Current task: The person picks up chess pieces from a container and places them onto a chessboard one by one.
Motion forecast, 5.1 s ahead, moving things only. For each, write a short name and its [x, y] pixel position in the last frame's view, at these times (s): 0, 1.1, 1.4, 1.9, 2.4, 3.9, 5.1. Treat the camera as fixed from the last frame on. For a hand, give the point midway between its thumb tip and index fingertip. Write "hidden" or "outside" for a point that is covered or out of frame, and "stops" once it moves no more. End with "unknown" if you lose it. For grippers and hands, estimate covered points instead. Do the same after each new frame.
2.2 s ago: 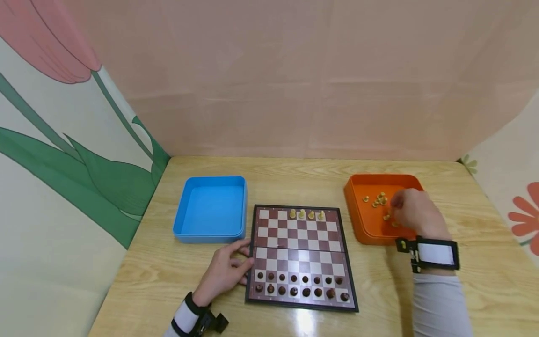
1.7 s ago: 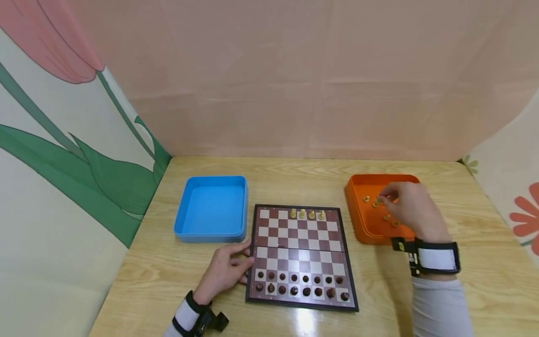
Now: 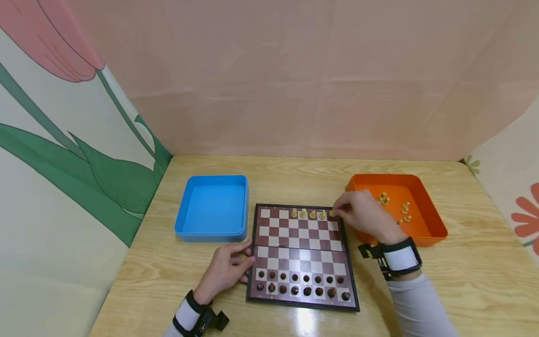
right hand: [347, 211] [346, 215] [345, 215] [349, 211] [369, 202] [402, 202] [409, 218]

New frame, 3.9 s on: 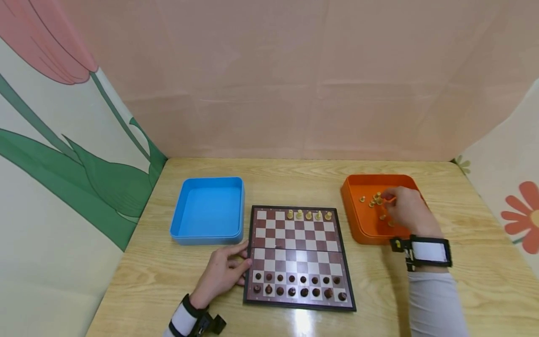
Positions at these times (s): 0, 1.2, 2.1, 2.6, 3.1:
cream chess bishop: hidden hidden [389, 210] [355, 201] [318, 197]
right hand: [396, 202] [403, 217] [401, 209] [370, 198] [333, 197]

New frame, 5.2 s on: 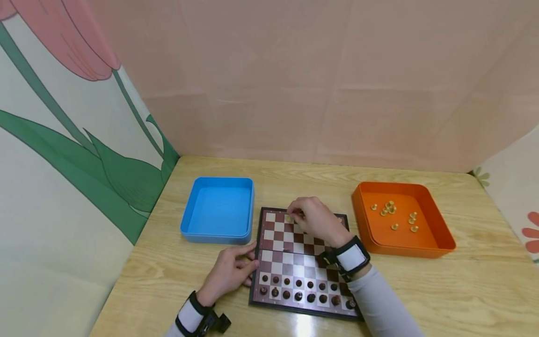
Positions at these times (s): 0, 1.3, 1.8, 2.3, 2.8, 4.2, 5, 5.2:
right hand: [302, 216] [302, 217] [322, 200] [362, 189] [391, 191] [410, 215] [408, 218] [406, 214]

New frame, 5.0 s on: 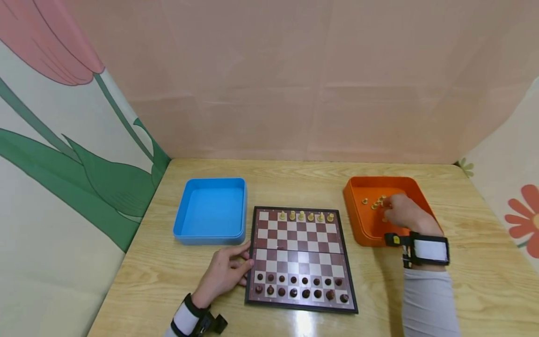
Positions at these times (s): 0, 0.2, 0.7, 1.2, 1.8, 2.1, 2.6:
cream chess knight: hidden [384, 201] [378, 197] [373, 192] [340, 184] [324, 183] [291, 193]
right hand: [398, 211] [396, 207] [393, 198] [387, 191] [355, 184] [338, 183] [306, 192]

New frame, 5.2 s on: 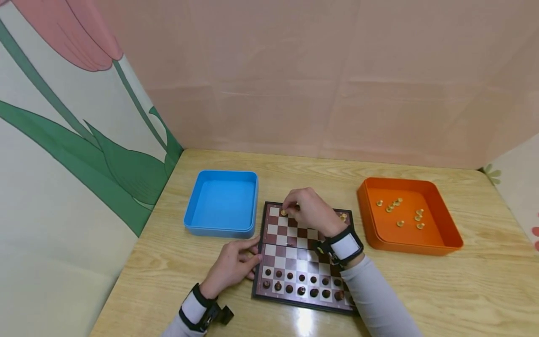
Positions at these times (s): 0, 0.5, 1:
right hand: [297, 210] [298, 209] [320, 193]

